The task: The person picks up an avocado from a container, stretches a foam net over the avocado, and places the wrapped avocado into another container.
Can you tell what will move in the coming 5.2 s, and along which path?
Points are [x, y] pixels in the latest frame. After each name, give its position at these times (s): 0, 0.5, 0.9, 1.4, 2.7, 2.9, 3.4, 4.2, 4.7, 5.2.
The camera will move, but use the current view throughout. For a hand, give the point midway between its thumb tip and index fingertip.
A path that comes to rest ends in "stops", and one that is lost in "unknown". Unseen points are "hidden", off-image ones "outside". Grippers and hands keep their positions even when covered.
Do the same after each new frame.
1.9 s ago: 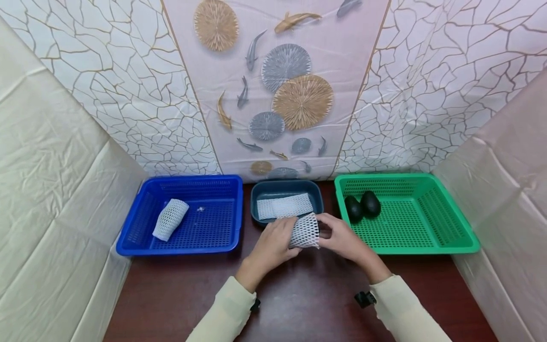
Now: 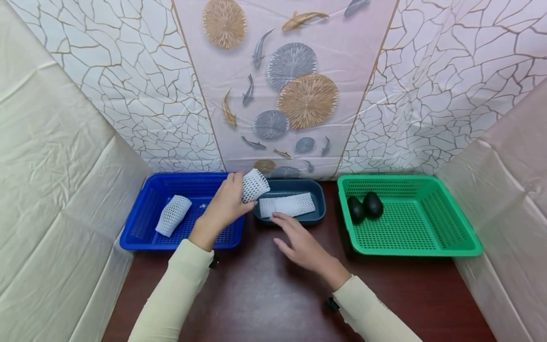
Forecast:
avocado wrapped in white foam net: [250, 188] [223, 179] [212, 187] [206, 199] [191, 205] [191, 206] [191, 209] [194, 210] stops
left hand: [256, 188] [230, 179] [219, 183] [213, 196] [199, 211] [197, 207] [198, 205] [200, 205] [201, 203] [206, 190]
right hand: [278, 227] [247, 239] [243, 246] [244, 250] [244, 252] [244, 252] [244, 252] [243, 252] [244, 252] [253, 247]

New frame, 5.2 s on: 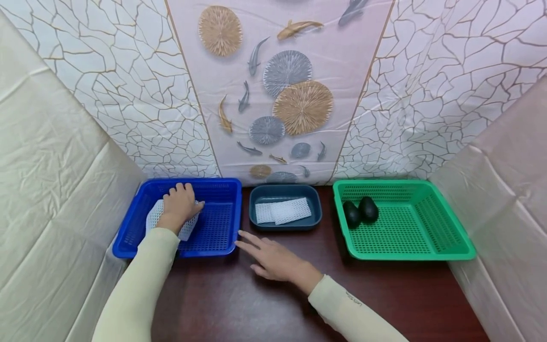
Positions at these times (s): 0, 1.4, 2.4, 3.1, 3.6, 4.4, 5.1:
left hand: [202, 195] [268, 202] [283, 224] [280, 228] [276, 226] [276, 224] unknown
right hand: [249, 253] [315, 221] [359, 197] [376, 193] [373, 197] stops

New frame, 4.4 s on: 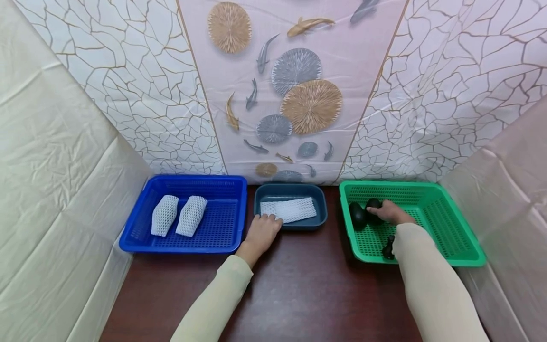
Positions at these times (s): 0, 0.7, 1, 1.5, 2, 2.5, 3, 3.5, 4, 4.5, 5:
dark green avocado: [374, 211] [377, 210] [381, 206] [381, 198] [374, 199] [363, 208] [347, 222] [326, 240] [316, 251] [312, 257] [311, 258]
right hand: [380, 205] [381, 203] [383, 200] [382, 193] [374, 195] [363, 204] [344, 219] [326, 236] [317, 248] [315, 253] [314, 254]

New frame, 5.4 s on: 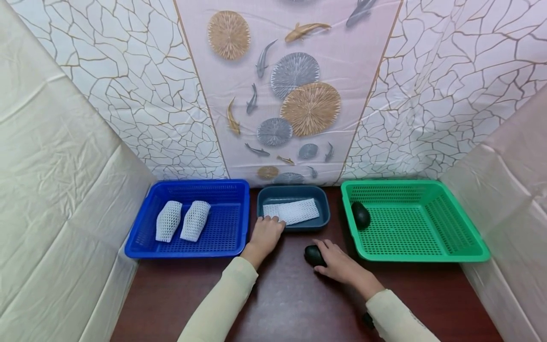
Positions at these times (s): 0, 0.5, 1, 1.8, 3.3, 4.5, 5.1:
white foam net sleeve: [299, 211] [299, 211] [299, 211] [299, 211] [299, 212] [308, 202] [309, 206]
left hand: [286, 225] [286, 225] [286, 225] [286, 224] [298, 207] [302, 200] [302, 204]

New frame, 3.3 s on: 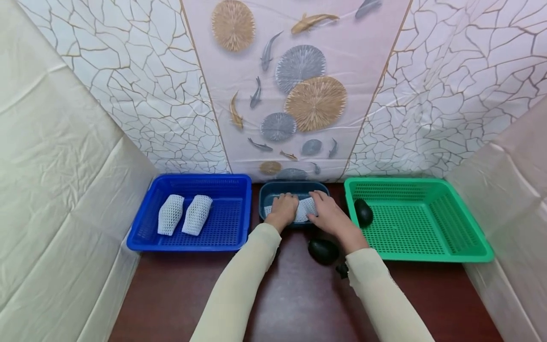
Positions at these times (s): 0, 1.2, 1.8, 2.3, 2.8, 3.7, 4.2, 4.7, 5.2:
white foam net sleeve: [302, 209] [310, 199] [311, 203] [314, 211] [314, 215] [318, 215] [309, 223] [308, 226] [315, 226]
left hand: [300, 204] [304, 196] [305, 201] [306, 207] [307, 211] [319, 207] [309, 203] [310, 206] [319, 220]
right hand: [314, 202] [331, 197] [336, 194] [330, 202] [328, 209] [324, 216] [326, 222] stops

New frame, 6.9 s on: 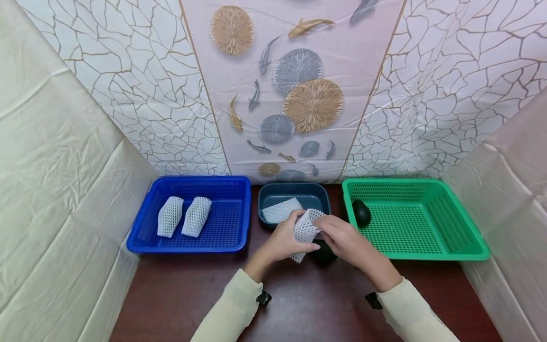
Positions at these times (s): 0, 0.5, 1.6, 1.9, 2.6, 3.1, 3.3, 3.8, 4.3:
dark green avocado: [324, 254] [324, 254] [324, 254] [321, 251] [322, 250] [326, 242] [328, 236] [326, 223] [320, 225]
white foam net sleeve: [305, 231] [303, 229] [291, 224] [290, 224] [288, 224] [288, 224] [289, 224] [292, 226] [294, 228]
left hand: [317, 226] [311, 227] [296, 224] [294, 224] [293, 225] [292, 224] [292, 224] [295, 225] [299, 225]
right hand: [320, 228] [323, 225] [325, 246] [325, 247] [326, 247] [329, 240] [332, 234] [331, 223] [323, 226]

